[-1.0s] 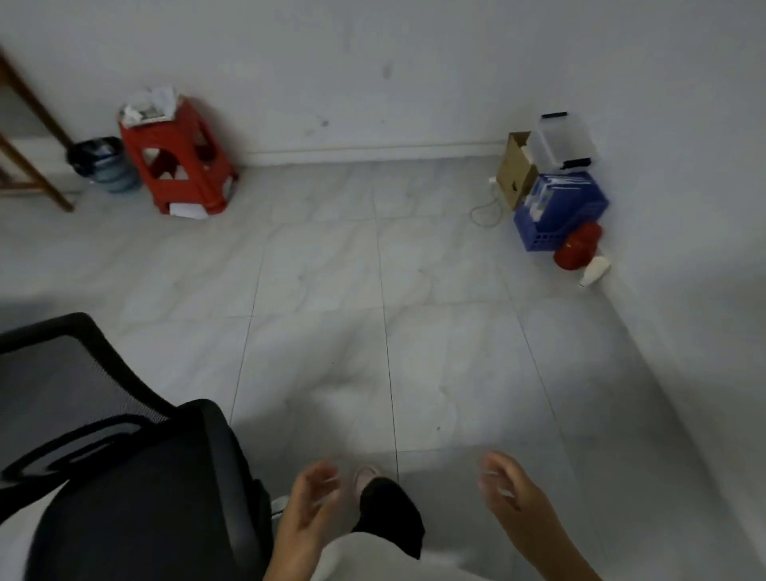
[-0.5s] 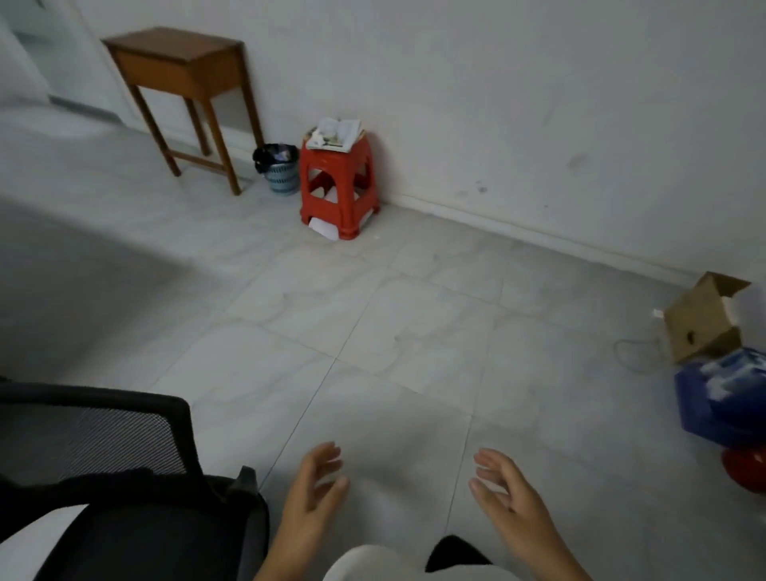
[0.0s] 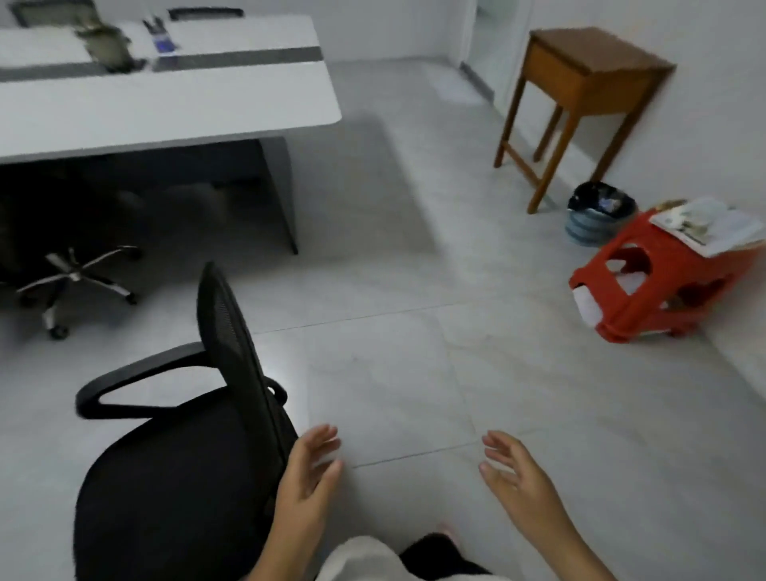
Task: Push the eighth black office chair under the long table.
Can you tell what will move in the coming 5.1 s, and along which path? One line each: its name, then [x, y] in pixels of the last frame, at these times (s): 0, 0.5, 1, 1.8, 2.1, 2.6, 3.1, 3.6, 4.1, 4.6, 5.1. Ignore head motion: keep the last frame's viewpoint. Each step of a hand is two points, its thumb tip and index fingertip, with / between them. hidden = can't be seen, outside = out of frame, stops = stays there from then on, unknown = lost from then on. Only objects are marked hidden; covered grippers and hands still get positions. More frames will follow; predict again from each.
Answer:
black mesh office chair: [197, 455] [196, 477] [219, 457] [218, 475] [191, 478] [207, 382] [193, 294] [194, 234] [177, 220] [181, 211] [188, 200]
left hand: [342, 469]/[337, 434] [261, 383]/[236, 379] [260, 360]/[234, 376] [247, 475]/[227, 517] [177, 514]/[148, 555] [162, 403]/[131, 417] [118, 261]/[109, 293] [129, 230]/[102, 216] [100, 177]/[85, 187] [99, 139]/[88, 162] [108, 116]/[94, 131]
right hand: [476, 473]/[482, 444] [297, 328]/[282, 309] [224, 318]/[230, 312] [265, 404]/[283, 389] [214, 433]/[253, 414] [203, 339]/[244, 337] [185, 235]/[220, 242] [176, 174]/[201, 175] [166, 164]/[192, 165] [154, 137]/[186, 154] [165, 126]/[191, 135]

